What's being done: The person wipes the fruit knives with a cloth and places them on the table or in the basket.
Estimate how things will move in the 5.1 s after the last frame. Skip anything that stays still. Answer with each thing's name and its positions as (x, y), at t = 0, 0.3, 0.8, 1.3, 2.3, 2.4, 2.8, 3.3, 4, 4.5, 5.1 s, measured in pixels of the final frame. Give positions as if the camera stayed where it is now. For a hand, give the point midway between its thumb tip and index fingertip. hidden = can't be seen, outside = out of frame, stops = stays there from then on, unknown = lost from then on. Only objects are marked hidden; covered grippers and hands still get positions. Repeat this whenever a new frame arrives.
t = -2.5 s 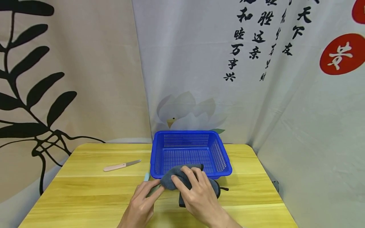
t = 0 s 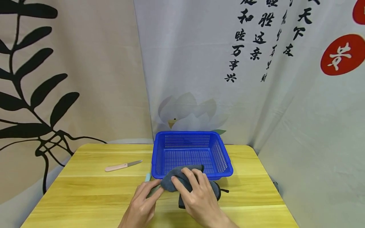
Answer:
dark gray cloth: (190, 181) (192, 178) (199, 173) (207, 167) (222, 183) (223, 184) (226, 189) (227, 190) (224, 192) (221, 192) (219, 192)
fruit knife with gray-green handle: (157, 189) (160, 186) (168, 183) (168, 183) (169, 171) (171, 168) (178, 158) (185, 154) (187, 153) (181, 169) (181, 169)
left hand: (157, 189) (158, 188) (159, 188) (158, 189) (161, 175) (163, 172) (171, 163) (176, 157) (182, 153) (179, 153) (157, 159)
right hand: (173, 182) (177, 179) (184, 172) (192, 167) (212, 180) (214, 181) (217, 184) (217, 185) (214, 187) (211, 187) (209, 187)

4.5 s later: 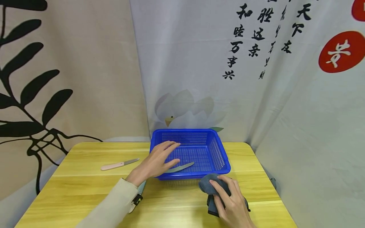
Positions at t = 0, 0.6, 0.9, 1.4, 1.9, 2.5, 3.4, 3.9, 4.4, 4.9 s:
dark gray cloth: (219, 191) (217, 191) (216, 190) (216, 190) (216, 191) (215, 191) (215, 190) (206, 185) (192, 179) (194, 177)
fruit knife with light blue handle: (140, 189) (140, 189) (140, 189) (140, 189) (140, 193) (141, 193) (147, 200) (154, 186) (161, 181) (162, 179)
left hand: (176, 152) (154, 158) (144, 165) (139, 176) (139, 185) (137, 192) (141, 202) (149, 189) (160, 182) (162, 181)
right hand: (209, 186) (207, 186) (206, 186) (205, 186) (205, 187) (205, 187) (204, 185) (195, 181) (176, 182) (178, 179)

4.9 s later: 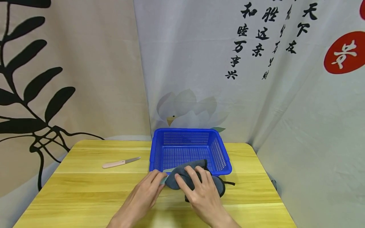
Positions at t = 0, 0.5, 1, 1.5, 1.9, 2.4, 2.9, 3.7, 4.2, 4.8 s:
dark gray cloth: (195, 177) (202, 173) (212, 170) (198, 177) (195, 178) (200, 175) (211, 168) (191, 178) (194, 177) (203, 175)
left hand: (162, 180) (160, 178) (155, 179) (160, 178) (163, 179) (162, 179) (157, 179) (160, 179) stops
right hand: (179, 179) (189, 173) (198, 169) (182, 178) (178, 179) (186, 175) (196, 167) (174, 180) (179, 179) (190, 175)

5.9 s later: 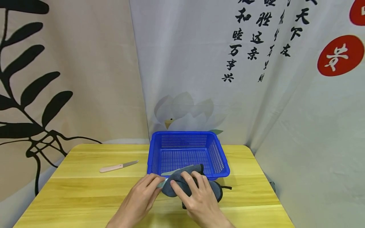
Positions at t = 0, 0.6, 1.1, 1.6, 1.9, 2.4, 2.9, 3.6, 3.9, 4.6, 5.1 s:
dark gray cloth: (191, 182) (198, 178) (209, 175) (211, 176) (203, 179) (193, 180) (197, 177) (210, 171) (204, 178) (188, 185) (196, 179)
fruit knife with light blue handle: (163, 184) (167, 182) (164, 181) (159, 181) (162, 179) (165, 198) (169, 191) (170, 190) (167, 186) (161, 201) (167, 192)
left hand: (160, 183) (160, 183) (157, 183) (155, 183) (158, 183) (167, 187) (166, 189) (164, 193) (163, 189) (165, 188) (166, 190)
right hand: (174, 186) (186, 180) (196, 175) (199, 173) (191, 179) (179, 185) (185, 180) (198, 169) (192, 177) (174, 190) (183, 181)

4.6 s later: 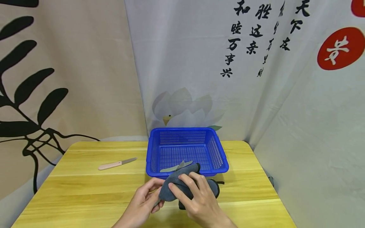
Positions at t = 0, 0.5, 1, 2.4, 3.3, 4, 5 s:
dark gray cloth: (187, 182) (194, 176) (202, 169) (189, 180) (200, 170) (197, 176) (194, 176)
fruit knife with light blue handle: (160, 198) (166, 189) (169, 188) (163, 195) (169, 187) (167, 181) (168, 190)
right hand: (173, 187) (182, 178) (190, 169) (177, 184) (188, 171) (184, 178) (182, 180)

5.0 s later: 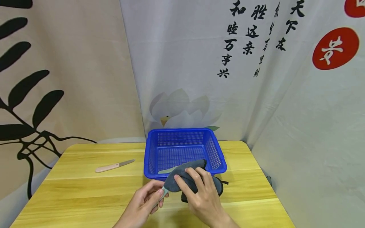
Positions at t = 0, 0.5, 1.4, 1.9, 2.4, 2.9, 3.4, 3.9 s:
dark gray cloth: (192, 177) (200, 172) (218, 179) (224, 193) (225, 194) (225, 195) (220, 195) (213, 196)
fruit knife with light blue handle: (165, 191) (168, 190) (163, 176) (164, 160) (171, 147) (173, 153) stops
left hand: (163, 188) (164, 192) (157, 178) (161, 159) (166, 149) (168, 146) (152, 148) (124, 158)
right hand: (180, 181) (187, 172) (210, 173) (218, 185) (219, 186) (219, 188) (213, 188) (206, 188)

